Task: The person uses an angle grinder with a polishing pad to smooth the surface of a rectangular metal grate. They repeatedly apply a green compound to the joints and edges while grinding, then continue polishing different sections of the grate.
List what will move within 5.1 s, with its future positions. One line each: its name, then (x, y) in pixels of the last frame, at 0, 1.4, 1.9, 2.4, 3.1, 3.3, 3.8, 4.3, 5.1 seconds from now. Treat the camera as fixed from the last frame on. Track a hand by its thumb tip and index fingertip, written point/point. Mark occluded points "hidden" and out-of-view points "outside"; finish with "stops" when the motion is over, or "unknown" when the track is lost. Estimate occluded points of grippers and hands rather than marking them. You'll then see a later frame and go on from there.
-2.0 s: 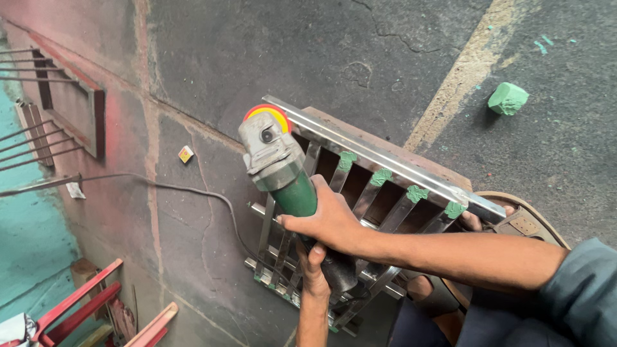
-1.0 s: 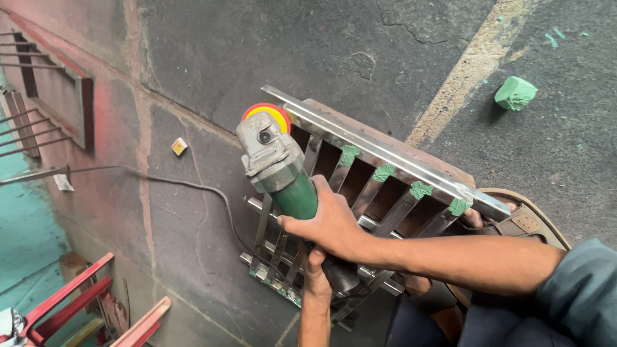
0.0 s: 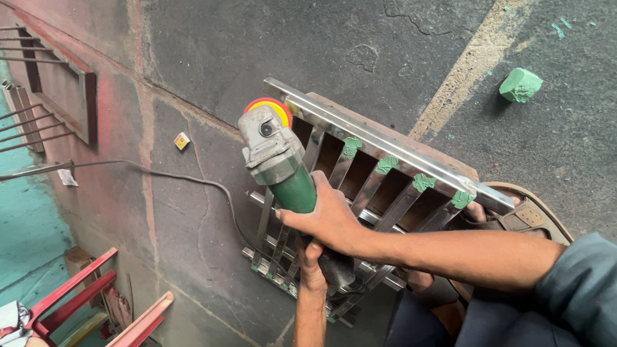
green angle grinder with polishing pad: (292, 187) (293, 187) (301, 188) (299, 187) (288, 179) (296, 185) (285, 174) (309, 200) (356, 142)
left hand: (314, 245)/(314, 207) (315, 246)/(314, 209) (319, 243)/(315, 206) (315, 243)/(316, 206) (311, 237)/(313, 199) (315, 240)/(310, 203) (308, 235)/(303, 206) (392, 263)/(386, 216) (371, 226)/(403, 157)
right hand: (282, 217)/(304, 189) (281, 218)/(304, 190) (284, 216)/(306, 185) (282, 215)/(305, 186) (276, 208)/(301, 182) (278, 213)/(304, 181) (270, 206)/(294, 181) (283, 263)/(282, 202) (351, 166)/(375, 134)

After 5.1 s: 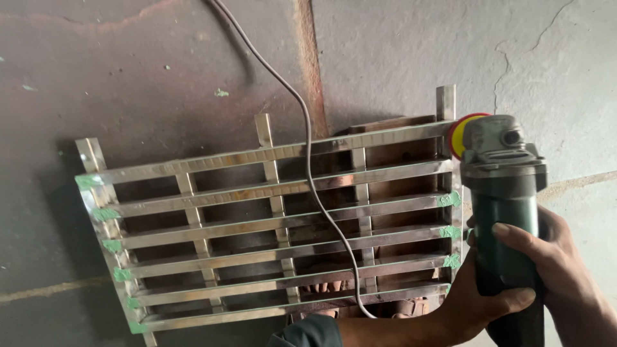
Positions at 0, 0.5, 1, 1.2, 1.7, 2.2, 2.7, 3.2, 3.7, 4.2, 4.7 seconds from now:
green angle grinder with polishing pad: (504, 214) (490, 205) (504, 208) (507, 208) (510, 215) (504, 250) (508, 241) (497, 254) (501, 243) (501, 253) (511, 210)
left hand: (523, 291)/(507, 248) (507, 284)/(492, 241) (513, 292)/(503, 257) (522, 292)/(509, 255) (522, 301)/(516, 268) (534, 330)/(506, 268) (527, 319)/(512, 270) (521, 328)/(505, 272) (521, 325)/(506, 274) (518, 325)/(504, 265) (528, 284)/(513, 239)
right hand: (495, 227)/(483, 213) (486, 218)/(476, 208) (504, 217)/(490, 209) (506, 218)/(491, 205) (503, 231)/(499, 217) (496, 269)/(497, 241) (498, 261)/(493, 236) (486, 271)/(487, 243) (497, 270)/(490, 243) (493, 269)/(488, 239) (501, 228)/(496, 205)

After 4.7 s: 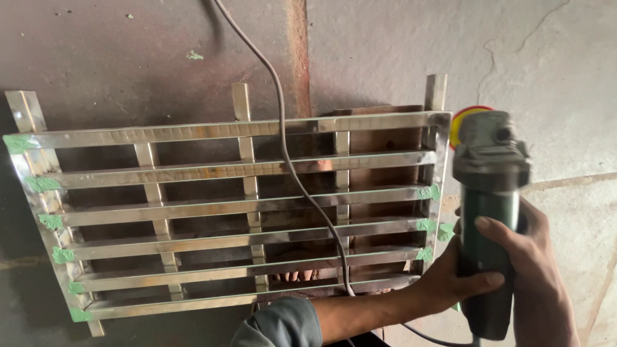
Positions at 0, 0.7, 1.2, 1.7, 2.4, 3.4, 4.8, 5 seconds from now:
green angle grinder with polishing pad: (489, 208) (488, 202) (483, 210) (483, 198) (529, 247) (468, 236) outside outside
left hand: (499, 281)/(485, 237) (495, 275)/(475, 212) (495, 275)/(473, 207) (484, 275)/(471, 237) (453, 309)/outside (454, 309)/(469, 322) outside (345, 2)/outside
right hand: (480, 224)/(475, 202) (474, 220)/(475, 196) (471, 218)/(470, 190) (477, 219)/(469, 197) (563, 274)/(507, 232) (475, 265)/(452, 242) (468, 266)/(475, 256) (463, 262)/(475, 246)

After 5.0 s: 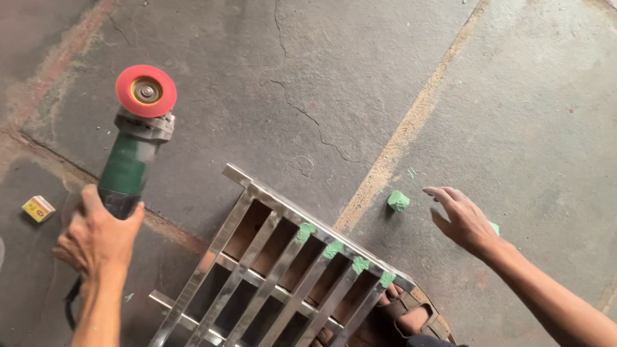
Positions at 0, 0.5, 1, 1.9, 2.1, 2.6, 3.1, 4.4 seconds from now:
green angle grinder with polishing pad: (129, 162) (152, 167) (152, 177) (152, 177) (152, 177) (152, 177) hidden hidden
green polishing compound lump: (397, 200) (397, 200) (382, 168) (302, 199) (296, 202) (288, 210) (282, 209) (288, 207)
left hand: (141, 207)/(97, 201) (164, 201)/(123, 189) (209, 214)/(212, 221) (185, 216)/(197, 234) (185, 216)/(196, 235) (186, 215)/(197, 235) (189, 213)/(200, 231) (189, 213)/(201, 227)
right hand: (429, 212)/(426, 188) (409, 212)/(396, 189) (389, 175)/(386, 168) (306, 205)/(295, 181) (300, 209)/(285, 192) (291, 217)/(278, 202) (285, 223)/(269, 205) (295, 213)/(282, 197)

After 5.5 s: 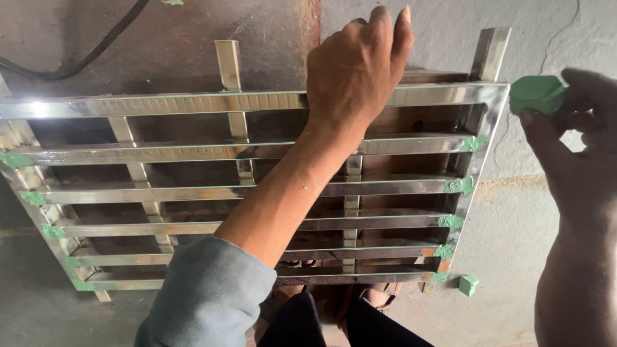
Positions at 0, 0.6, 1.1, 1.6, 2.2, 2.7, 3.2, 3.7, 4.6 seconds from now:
green polishing compound lump: (537, 95) (504, 101) (516, 103) (527, 96) (536, 81) (564, 60) (615, 69) (542, 159) (477, 147)
left hand: (410, 16)/(382, 47) (408, 14)/(380, 49) (406, 16)/(378, 51) (407, 16)/(380, 48) (407, 17)/(379, 49) (407, 15)/(378, 48) (410, 13)/(384, 47) (399, 15)/(371, 54) (403, 17)/(379, 49)
right hand: (533, 121)/(563, 93) (509, 119)/(528, 97) (519, 127)/(544, 98) (524, 111)/(549, 86) (522, 97)/(539, 77) (538, 75)/(565, 49) (596, 83)/outside (548, 170)/(547, 162) (460, 169)/(492, 145)

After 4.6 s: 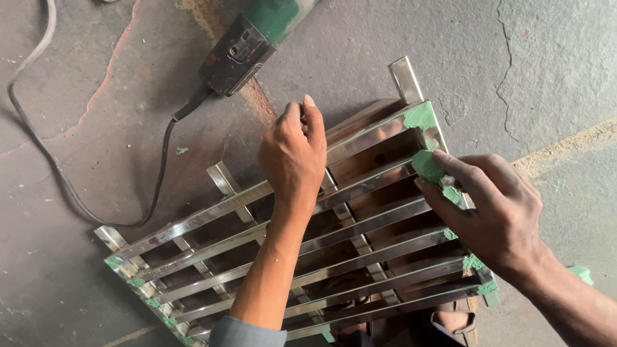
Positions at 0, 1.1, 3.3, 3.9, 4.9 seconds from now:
green angle grinder with polishing pad: (272, 16) (272, 16) (272, 16) (272, 16) (520, 24)
green polishing compound lump: (428, 165) (480, 148) (584, 195) stops
left hand: (310, 101)/(311, 124) (310, 99)/(312, 125) (339, 322)/(341, 316) (234, 116)/(180, 67) (469, 169)/(403, 149)
right hand: (427, 187)/(440, 159) (488, 157)/(507, 139) outside (529, 210)/(594, 182) outside

